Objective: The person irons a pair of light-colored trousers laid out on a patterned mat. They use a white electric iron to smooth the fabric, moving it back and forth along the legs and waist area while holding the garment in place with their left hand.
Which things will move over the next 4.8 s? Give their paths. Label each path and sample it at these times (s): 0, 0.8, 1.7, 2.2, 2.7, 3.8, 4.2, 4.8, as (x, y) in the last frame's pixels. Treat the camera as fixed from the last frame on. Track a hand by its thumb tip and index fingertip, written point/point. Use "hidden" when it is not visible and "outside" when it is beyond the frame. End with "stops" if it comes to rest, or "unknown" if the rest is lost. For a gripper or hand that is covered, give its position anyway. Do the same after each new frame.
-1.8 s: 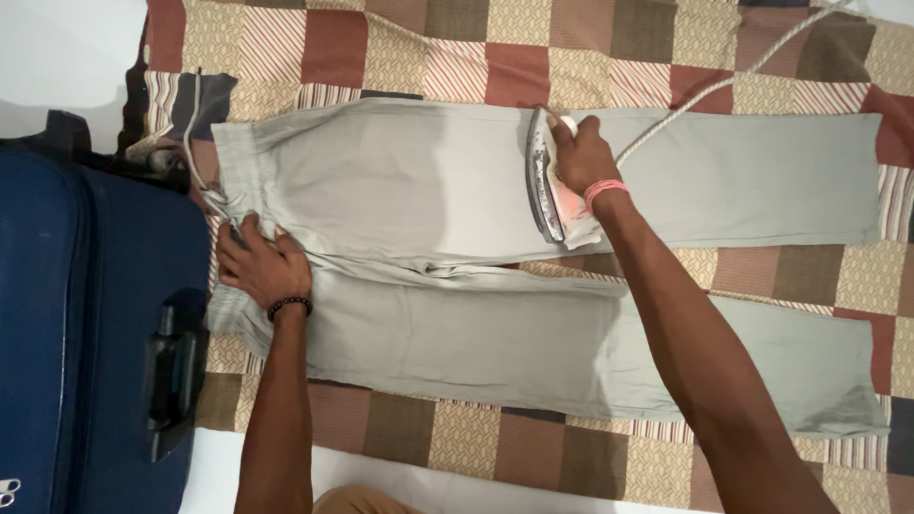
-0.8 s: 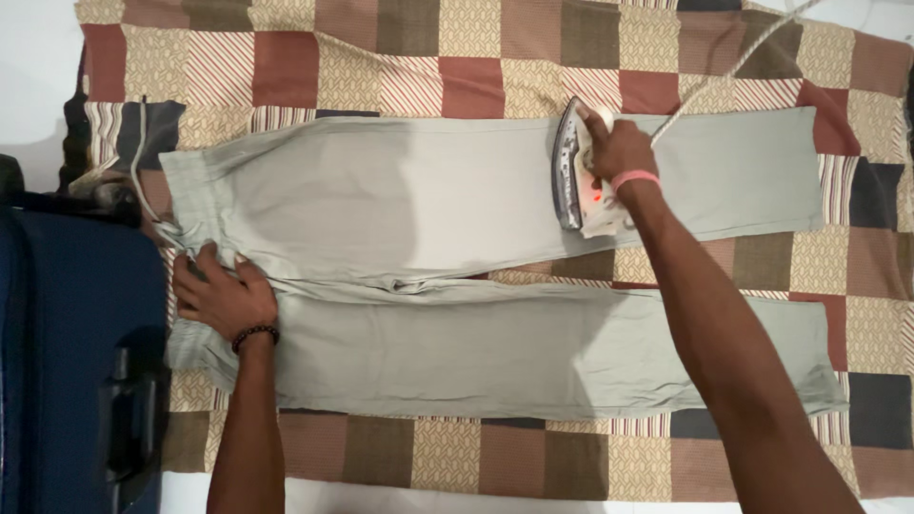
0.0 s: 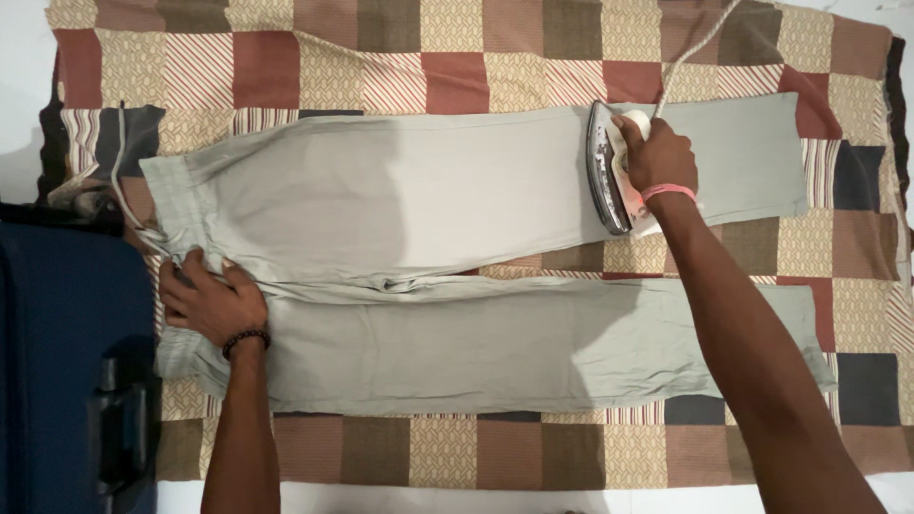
white electric iron: (623, 171) (624, 157) (635, 136) (609, 159) (611, 194) (593, 200) (578, 201) (690, 177)
left hand: (232, 266)/(197, 252) (229, 273)/(199, 258) (230, 272)/(201, 257) (231, 275)/(203, 259) (233, 269)/(204, 257) (236, 268)/(200, 256) (235, 277)/(205, 260) (230, 286)/(203, 274)
right hand: (617, 119)/(646, 141) (620, 106)/(646, 121) (611, 128)/(649, 86) (582, 136)/(621, 148) (586, 191)/(612, 184) (557, 209)/(592, 192) (544, 215)/(586, 202) (662, 132)/(709, 156)

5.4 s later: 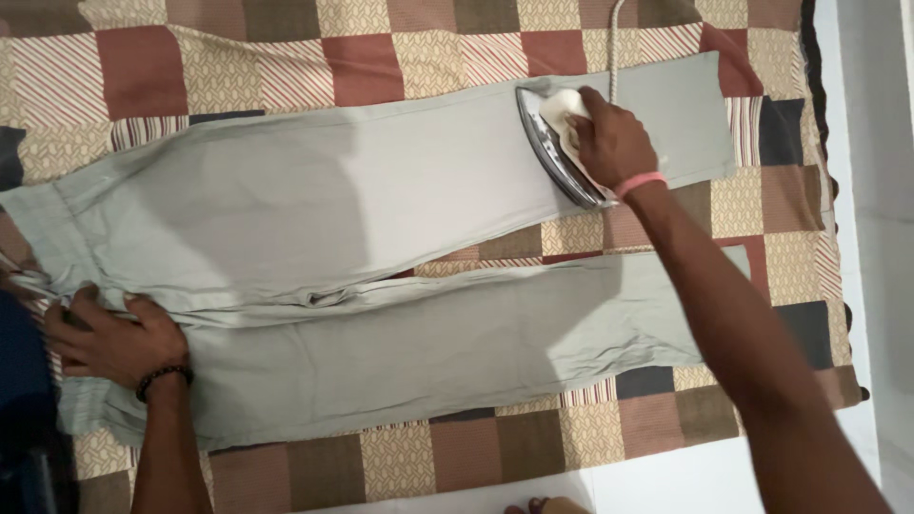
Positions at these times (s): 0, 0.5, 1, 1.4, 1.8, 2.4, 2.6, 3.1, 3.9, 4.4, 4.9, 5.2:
white electric iron: (568, 147) (615, 145) (654, 133) (699, 129) (718, 126) (683, 169) (625, 165) (387, 191) (144, 219) (54, 290) (60, 318) (23, 318)
left hand: (135, 313)/(99, 303) (123, 309)/(96, 306) (122, 314)/(93, 311) (131, 318)/(96, 307) (127, 316)/(96, 306) (133, 306)/(96, 292) (131, 297)/(81, 281) (115, 296)/(65, 281) (106, 299)/(53, 289) (87, 313)/(37, 292) (86, 314)/(57, 293) (73, 311)/(45, 297)
right hand: (578, 119)/(581, 95) (623, 113)/(633, 96) (665, 94)/(676, 87) (716, 97)/(730, 86) (739, 94)/(752, 79) (703, 132)/(712, 122) (638, 134)/(651, 123) (414, 168)/(420, 142) (170, 185)/(193, 159) (102, 263)/(125, 231) (114, 283)/(146, 253) (71, 283)/(107, 250)

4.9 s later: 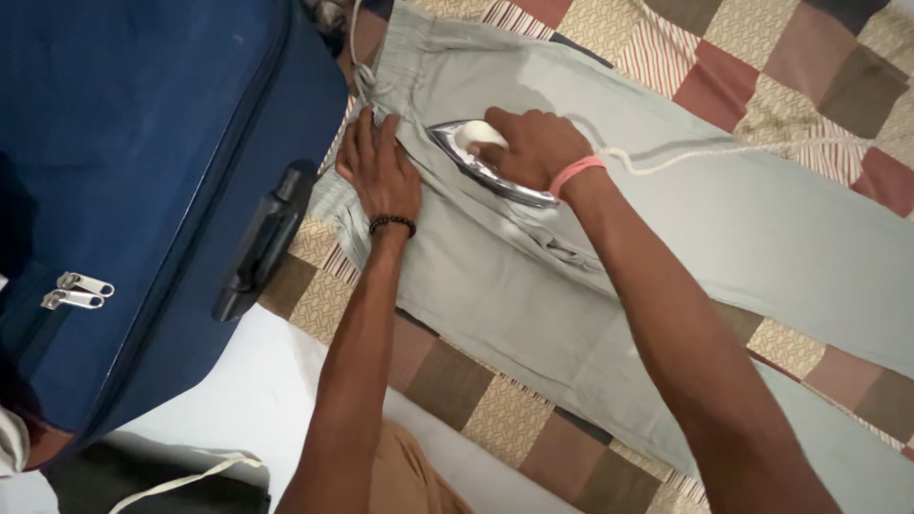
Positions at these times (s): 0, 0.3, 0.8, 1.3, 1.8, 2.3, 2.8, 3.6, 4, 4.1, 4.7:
white electric iron: (494, 161) (470, 142) (511, 176) (542, 188) (839, 298) outside outside outside stops
light grey-green trousers: (636, 274) (636, 274) (636, 274) (636, 274) (636, 274) (636, 274) (636, 274) (650, 289) (651, 294) (654, 293) (701, 254)
left hand: (396, 147)/(395, 118) (392, 139)/(390, 116) (399, 138)/(394, 118) (401, 142)/(393, 117) (403, 149)/(396, 122) (369, 163)/(363, 130) (369, 235)/(337, 212) (346, 246)/(336, 211) (526, 244)/(541, 223) (530, 241)/(538, 224) (548, 235)/(558, 205)
right hand: (470, 146)/(493, 136) (447, 126)/(472, 115) (495, 162)/(522, 153) (533, 170)/(558, 157) (844, 285)/(875, 274) outside outside outside (737, 324)/(754, 295) (742, 310)/(765, 281) (608, 305)/(617, 280)

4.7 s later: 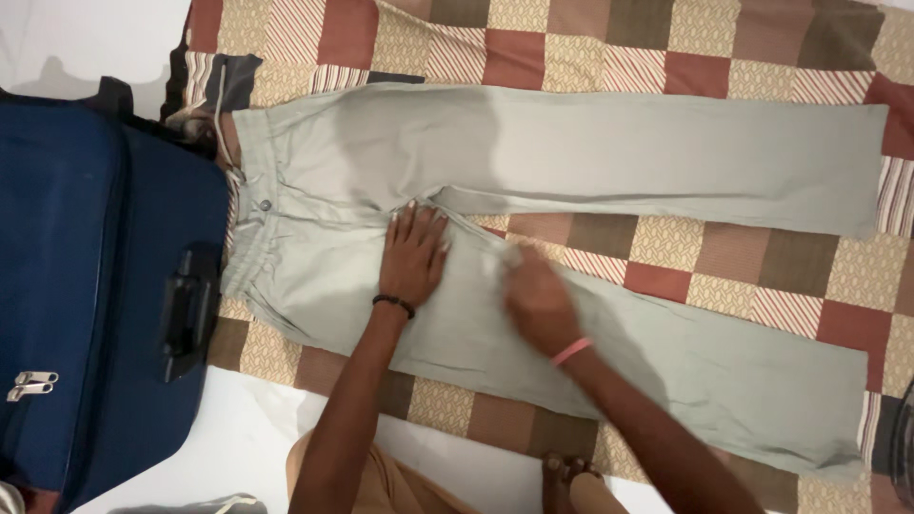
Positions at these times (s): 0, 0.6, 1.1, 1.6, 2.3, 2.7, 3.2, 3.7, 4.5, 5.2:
white electric iron: (905, 435) (905, 435) (905, 435) (905, 435) (905, 435) (905, 435) (905, 435) outside outside (724, 385)
light grey-green trousers: (514, 223) (539, 233) (574, 257) stops
left hand: (445, 242)/(443, 214) (358, 232)/(316, 198) (400, 242)/(394, 214) (389, 232)/(335, 196) (388, 244)/(329, 176) (397, 256)/(367, 207) (366, 259)/(332, 226) (352, 263)/(323, 242) (345, 262)/(317, 244) (342, 263)/(316, 248)
right hand: (505, 286)/(506, 262) (629, 342)/(656, 307) (670, 368)/(700, 334) (753, 394)/(808, 379) (785, 430)/(846, 418) (709, 396)/(736, 377) (754, 405)/(808, 386) outside outside (694, 362)/(717, 391)

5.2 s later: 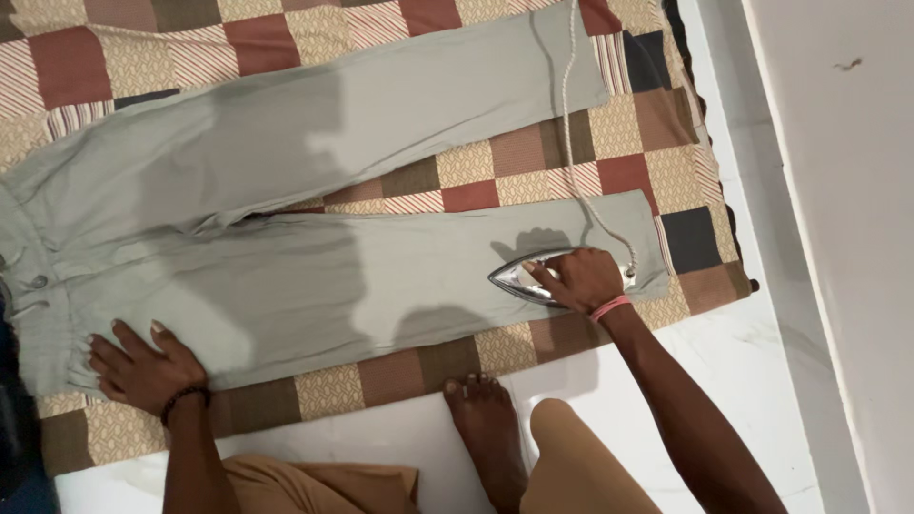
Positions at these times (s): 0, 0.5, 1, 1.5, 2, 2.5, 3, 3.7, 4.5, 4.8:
white electric iron: (557, 277) (578, 269) (596, 259) (581, 252) (552, 265) (596, 253) (592, 246) (587, 243) (570, 241) (569, 238)
right hand: (529, 269)/(557, 284) (557, 264)/(570, 271) (579, 253)/(595, 260) (560, 247)/(578, 252) (530, 261)/(548, 261) (578, 244)/(593, 247) (577, 234)/(594, 241) (573, 220)/(593, 226) (547, 237)/(577, 231) (543, 229)/(573, 227)

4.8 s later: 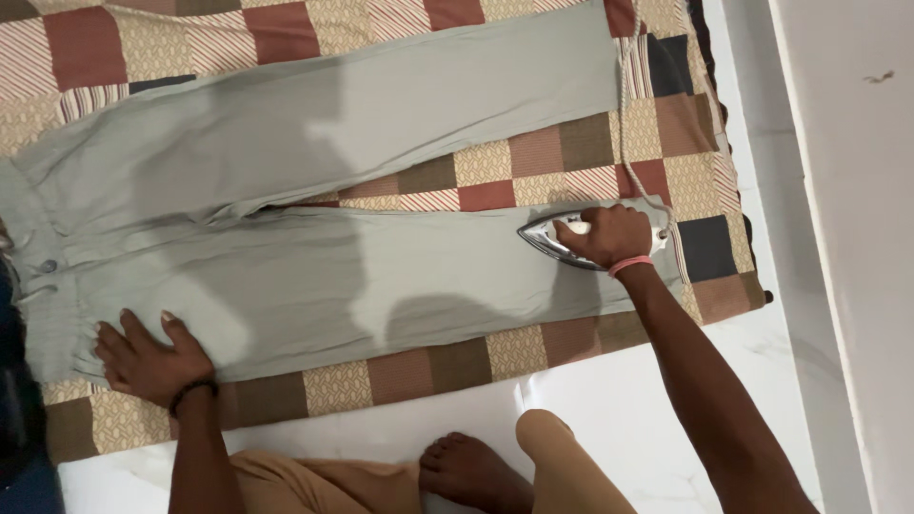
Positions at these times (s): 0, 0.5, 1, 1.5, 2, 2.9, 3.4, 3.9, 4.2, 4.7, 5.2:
white electric iron: (587, 237) (586, 236) (604, 233) (624, 232) (612, 241) (627, 211) (639, 229) (637, 229) (634, 218) (598, 229) (668, 238)
left hand: (168, 315)/(126, 313) (170, 318)/(126, 314) (173, 316)/(129, 313) (171, 319)/(127, 315) (294, 278)/(238, 267) (482, 299)/(455, 235) stops
right hand: (556, 228)/(586, 227) (553, 220)/(588, 223) (571, 212)/(605, 211) (618, 204)/(641, 194) (612, 208)/(629, 214) (631, 177)/(648, 179) (643, 200)/(661, 198) (640, 196)/(659, 198) (636, 184)/(653, 184) (594, 243)/(586, 225) (682, 255)/(681, 258)

